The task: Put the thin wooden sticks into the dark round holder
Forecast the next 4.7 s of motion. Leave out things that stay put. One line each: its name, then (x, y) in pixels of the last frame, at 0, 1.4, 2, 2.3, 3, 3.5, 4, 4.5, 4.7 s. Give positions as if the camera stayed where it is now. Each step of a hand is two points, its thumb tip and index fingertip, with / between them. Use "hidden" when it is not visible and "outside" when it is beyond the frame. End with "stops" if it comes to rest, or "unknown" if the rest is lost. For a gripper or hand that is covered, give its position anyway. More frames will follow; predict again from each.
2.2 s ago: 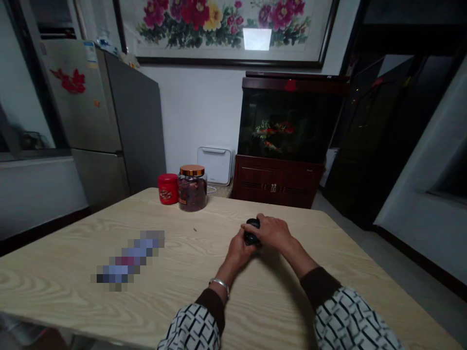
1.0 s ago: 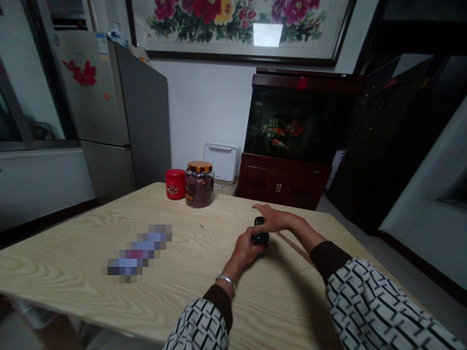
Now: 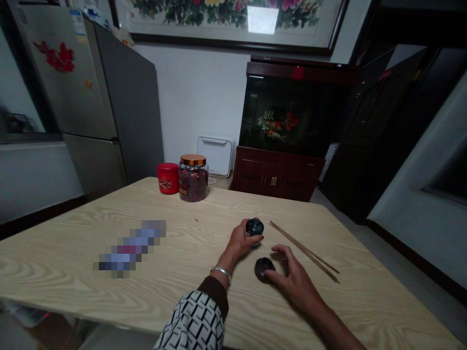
thin wooden stick: hidden (283, 191) (272, 198) stops
thin wooden stick: hidden hidden hidden (299, 244) (309, 195) (279, 195) (276, 198) stops
thin wooden stick: hidden hidden hidden hidden hidden hidden hidden (301, 236) (303, 218)
right hand: (274, 266)/(277, 250) (276, 198)/(278, 200) (299, 244)/(299, 246) (299, 244)/(299, 247) (299, 200)/(300, 203) (269, 206)/(271, 207) (302, 247)/(301, 249) (303, 236)/(303, 240) (303, 219)/(302, 216)

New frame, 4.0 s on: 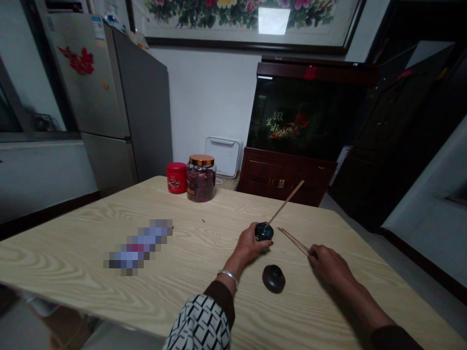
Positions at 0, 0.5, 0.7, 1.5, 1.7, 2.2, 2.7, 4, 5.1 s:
thin wooden stick: hidden (313, 244) (316, 225) (300, 200) (294, 202) (285, 205) stops
thin wooden stick: hidden hidden hidden hidden hidden hidden (313, 256) (283, 202) hidden
right hand: (313, 255)/(312, 258) (314, 245)/(314, 248) (316, 226)/(315, 223) (290, 208)/(290, 208) (283, 211)/(283, 211) (305, 243)/(304, 243) (318, 256)/(317, 258) (276, 214)/(276, 217) (319, 246)/(315, 245)

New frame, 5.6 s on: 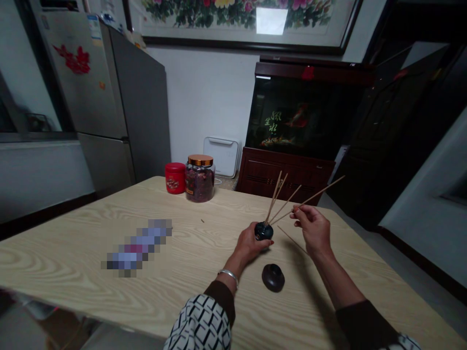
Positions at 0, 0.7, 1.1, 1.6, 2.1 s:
thin wooden stick: (306, 201) (277, 200) hidden hidden hidden
thin wooden stick: (306, 252) (306, 252) (311, 257) (317, 245) (317, 198)
right hand: (295, 208)/(296, 208) (271, 218)/(271, 221) (316, 255)/(314, 258) (317, 248)/(315, 248) (295, 209)/(295, 211)

